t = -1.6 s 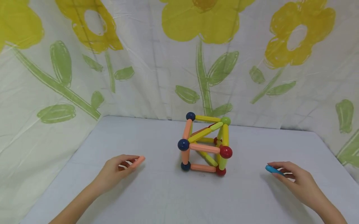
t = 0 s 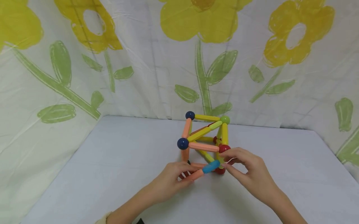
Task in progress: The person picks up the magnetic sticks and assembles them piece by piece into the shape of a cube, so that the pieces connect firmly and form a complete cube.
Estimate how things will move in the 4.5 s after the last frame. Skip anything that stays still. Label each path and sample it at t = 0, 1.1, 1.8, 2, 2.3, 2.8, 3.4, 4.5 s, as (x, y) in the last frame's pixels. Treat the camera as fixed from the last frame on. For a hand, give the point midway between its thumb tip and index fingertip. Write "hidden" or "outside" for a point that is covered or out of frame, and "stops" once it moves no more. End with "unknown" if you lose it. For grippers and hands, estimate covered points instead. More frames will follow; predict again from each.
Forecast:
short peach magnetic stick: (194, 177) (202, 173) (199, 173) (199, 173) (200, 172) (199, 169) (200, 163) (200, 160)
short blue magnetic stick: (211, 167) (215, 160) (215, 160) (215, 160) (215, 159) (214, 159) (217, 154) (217, 153)
left hand: (195, 177) (184, 172) (183, 156) (184, 157) (185, 160) stops
right hand: (218, 162) (221, 152) (217, 163) (204, 177) (200, 187) (195, 169) (198, 162) (226, 167)

